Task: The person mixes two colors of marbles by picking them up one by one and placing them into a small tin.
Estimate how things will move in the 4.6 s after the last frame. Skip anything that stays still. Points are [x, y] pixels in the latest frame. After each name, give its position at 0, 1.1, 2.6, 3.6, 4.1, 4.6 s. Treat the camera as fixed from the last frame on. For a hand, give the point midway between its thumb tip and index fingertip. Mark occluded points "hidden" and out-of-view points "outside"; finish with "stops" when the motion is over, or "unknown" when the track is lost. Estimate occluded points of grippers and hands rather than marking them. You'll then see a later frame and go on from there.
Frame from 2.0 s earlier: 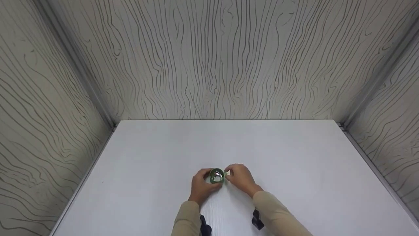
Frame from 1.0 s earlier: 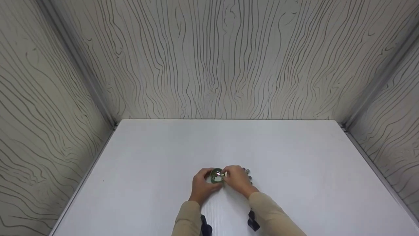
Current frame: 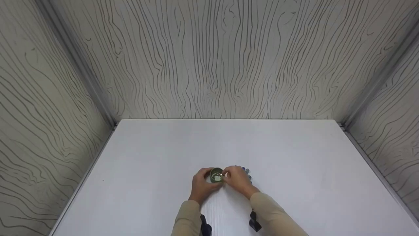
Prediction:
right hand: [228, 182] [238, 179] [254, 190] stops

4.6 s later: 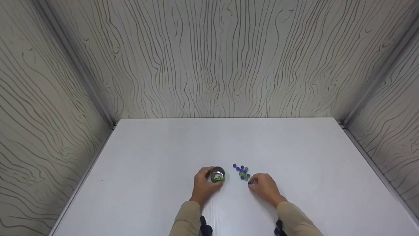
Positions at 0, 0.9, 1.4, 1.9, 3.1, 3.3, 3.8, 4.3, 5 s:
dark blue glass marble: [250, 182] [249, 182] [248, 181] [245, 180] [235, 177] [233, 176] [230, 175] [227, 174] [224, 174]
right hand: [255, 190] [254, 189] [252, 188] [250, 187] [239, 183] [237, 183] [235, 181] [232, 181] [229, 180]

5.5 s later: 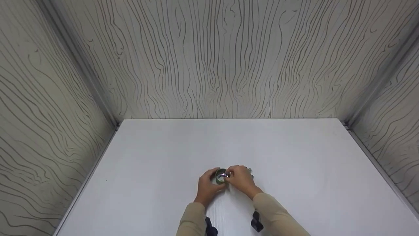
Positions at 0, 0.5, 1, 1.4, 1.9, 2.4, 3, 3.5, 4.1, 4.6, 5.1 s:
right hand: [230, 182] [232, 183] [237, 183] [237, 183] [244, 183] [249, 186] [254, 187] [254, 187] [254, 187] stops

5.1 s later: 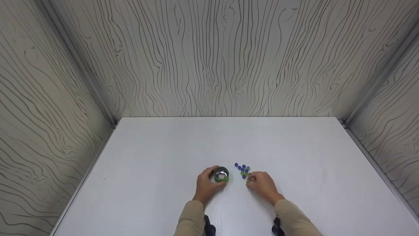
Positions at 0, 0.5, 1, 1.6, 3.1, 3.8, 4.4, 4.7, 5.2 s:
green glass marble: [248, 180] [248, 181] [248, 181] [248, 180] [244, 178] [241, 176] [237, 176] [235, 175] [232, 175]
right hand: [253, 188] [253, 189] [253, 189] [253, 188] [249, 185] [245, 184] [241, 183] [239, 182] [237, 182]

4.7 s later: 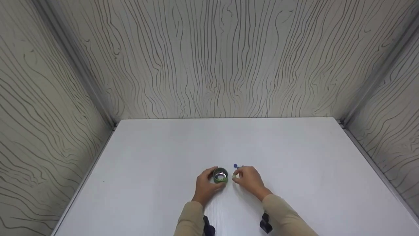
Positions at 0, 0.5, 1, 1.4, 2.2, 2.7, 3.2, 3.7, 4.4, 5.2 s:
green glass marble: [234, 176] [231, 176] [230, 175] [229, 175] [225, 174] [224, 175] [225, 175] hidden hidden hidden
right hand: [239, 183] [236, 183] [234, 182] [233, 181] [230, 181] [229, 182] [230, 182] [231, 182] [235, 184] [246, 182]

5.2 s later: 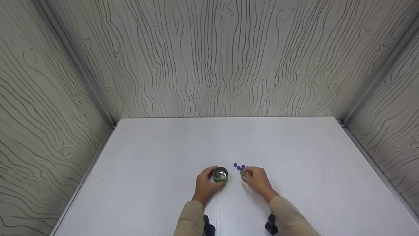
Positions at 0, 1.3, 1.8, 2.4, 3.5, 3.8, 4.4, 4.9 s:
right hand: [246, 182] [256, 180] [256, 180] [255, 180] [254, 181] [255, 181] [256, 181] [259, 180]

